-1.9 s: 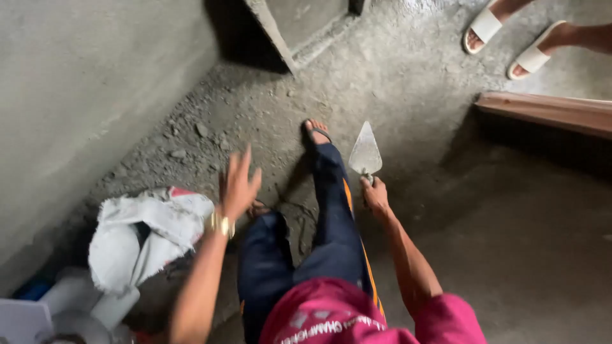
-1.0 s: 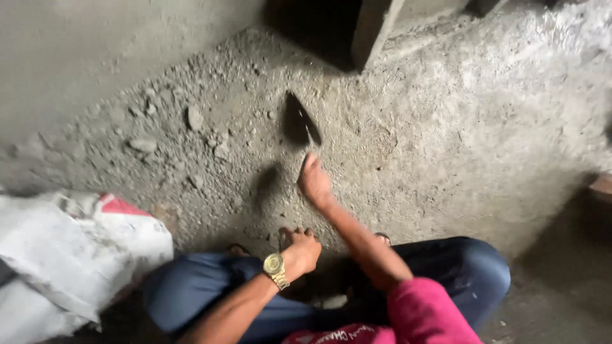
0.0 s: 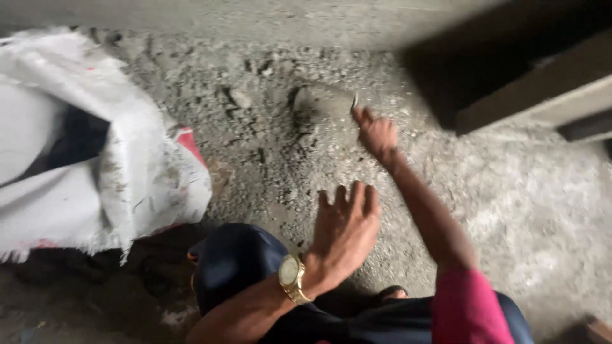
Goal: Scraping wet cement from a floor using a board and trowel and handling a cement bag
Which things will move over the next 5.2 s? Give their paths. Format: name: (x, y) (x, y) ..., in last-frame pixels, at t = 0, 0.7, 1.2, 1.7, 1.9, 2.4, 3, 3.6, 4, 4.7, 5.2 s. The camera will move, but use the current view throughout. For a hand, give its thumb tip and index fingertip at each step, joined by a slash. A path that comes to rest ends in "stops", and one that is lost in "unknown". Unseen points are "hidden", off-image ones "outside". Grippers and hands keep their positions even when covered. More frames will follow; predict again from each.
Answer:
pointed metal trowel: (330, 101) (329, 122) (334, 149) (332, 143) (357, 134) (365, 113) (380, 179) (288, 137) (341, 149) (425, 140) (395, 153)
left hand: (365, 215)/(367, 193) (368, 190)/(357, 170) (376, 213)/(366, 181) (400, 250)/(396, 227) (400, 256)/(397, 232) (392, 238)/(387, 216) (393, 237)/(393, 213) (393, 228)/(395, 212) (401, 230)/(401, 214) (408, 251)/(408, 236) (409, 302)/(398, 268)
right hand: (370, 131)/(355, 112) (313, 174)/(329, 163) (357, 178)/(359, 177) (333, 177)/(334, 180) (361, 168)/(361, 173) (343, 144)/(344, 148) (381, 205)/(384, 210) (303, 182)/(313, 185) (346, 181)/(348, 182) (388, 182)/(385, 185) (369, 187)/(367, 190)

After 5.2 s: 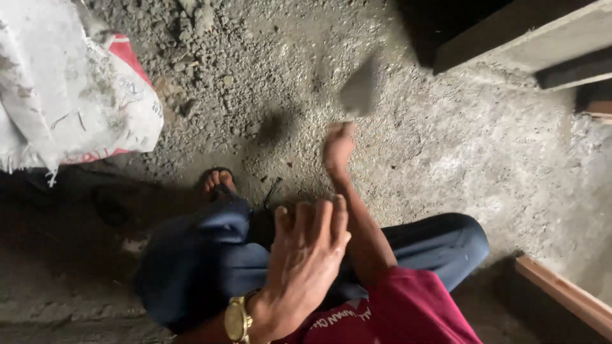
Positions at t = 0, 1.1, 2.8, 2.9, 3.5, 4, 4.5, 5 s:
pointed metal trowel: (360, 89) (295, 101) (286, 15) (281, 13) (219, 27) (203, 40) (213, 53) (244, 78)
left hand: (345, 230)/(337, 196) (322, 289)/(309, 255) (254, 298)/(246, 269) (251, 288)/(249, 262) (255, 280)/(256, 270) (191, 285)/(191, 265) (166, 215)/(135, 186) (152, 242)/(115, 227)
right hand: (330, 124)/(329, 129) (296, 144)/(300, 135) (279, 71)/(282, 60) (285, 77)/(286, 62) (250, 62)/(243, 54) (253, 80)/(243, 60) (252, 86)/(260, 77) (302, 110)/(334, 112)

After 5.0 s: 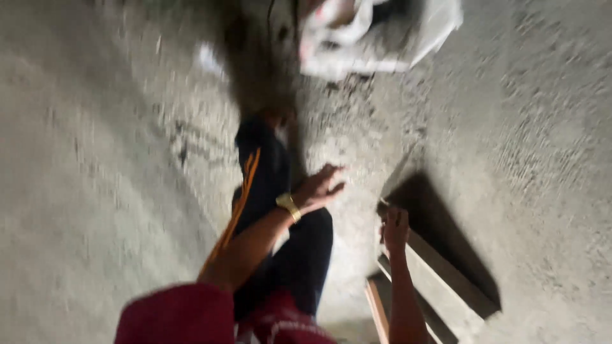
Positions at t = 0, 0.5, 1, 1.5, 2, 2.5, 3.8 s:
pointed metal trowel: (393, 181) (342, 192) (240, 179) (345, 137) (315, 191) (256, 201) hidden
left hand: (346, 188)/(348, 173) (330, 292)/(325, 287) (295, 256)/(290, 256) (298, 250)/(297, 242) (311, 248)/(312, 243) (298, 244)/(300, 241) (272, 259)/(270, 258)
right hand: (392, 212)/(391, 219) (356, 221)/(355, 214) (256, 188)/(257, 180) (353, 159)/(357, 158) (316, 183)/(321, 180) (275, 200)/(284, 193) (344, 167)/(336, 162)

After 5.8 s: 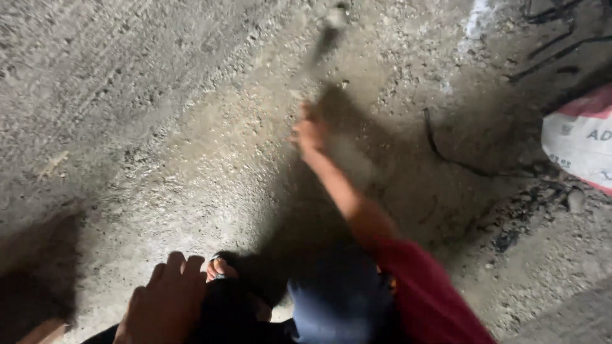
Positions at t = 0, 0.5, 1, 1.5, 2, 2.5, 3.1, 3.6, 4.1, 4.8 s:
pointed metal trowel: (318, 57) (324, 24) (378, 28) outside (433, 68) (290, 56) (443, 144) (355, 140) (476, 180) (491, 119)
short black cord: (449, 161) (449, 161) (449, 161) (449, 161) (449, 161) (449, 161) (470, 167) hidden hidden hidden
left hand: (222, 279)/(197, 276) (227, 287)/(212, 271) (223, 272)/(206, 271) (231, 268)/(213, 252) (216, 260)/(212, 236) (223, 275)/(215, 241) (195, 274)/(193, 245) (197, 269)/(204, 248) (206, 265)/(204, 240) (215, 255)/(216, 229)
right hand: (304, 115)/(299, 120) (313, 78)/(306, 94) (358, 74)/(347, 80) (345, 14)/(335, 24) (411, 108)/(402, 107) (302, 98)/(295, 113) (435, 188)/(437, 174) (364, 180)/(363, 184) (457, 213)/(448, 208) (464, 153)/(473, 141)

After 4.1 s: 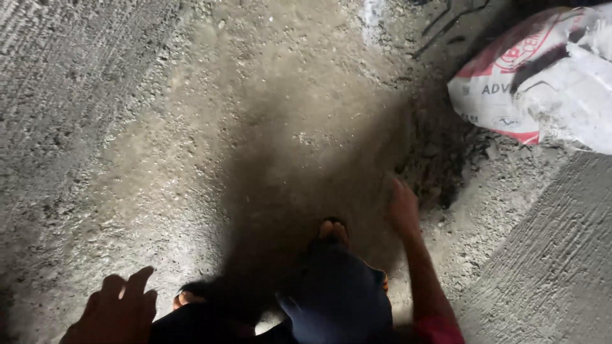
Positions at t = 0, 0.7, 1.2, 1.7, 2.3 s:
pointed metal trowel: (399, 148) (400, 92) (262, 63) (280, 46) (358, 20)
left hand: (154, 296)/(148, 270) (162, 283)/(158, 256) (166, 302)/(161, 269) (165, 297)/(172, 263) (174, 285)/(159, 256)
right hand: (390, 182)/(383, 179) (385, 127)/(391, 115) (275, 114)/(269, 123) (283, 89)/(278, 101) (360, 51)/(349, 66)

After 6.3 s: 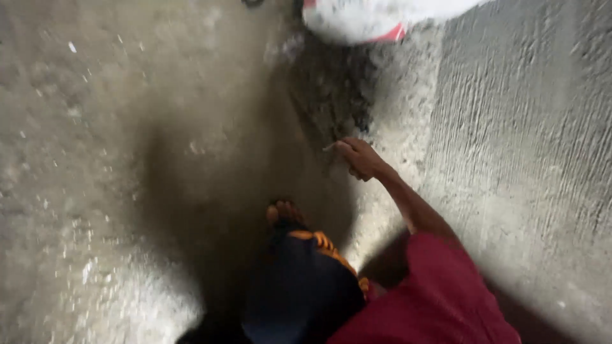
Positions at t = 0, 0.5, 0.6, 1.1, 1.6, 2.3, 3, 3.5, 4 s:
pointed metal trowel: (311, 124) (342, 133) (347, 130) (356, 140) (234, 161) (257, 76) outside outside outside
right hand: (334, 145)/(337, 157) (364, 145)/(368, 153) (371, 142)/(376, 151) (384, 166)/(380, 171) (278, 166)/(281, 171) (290, 104)/(302, 116) (335, 12)/(341, 35) outside outside

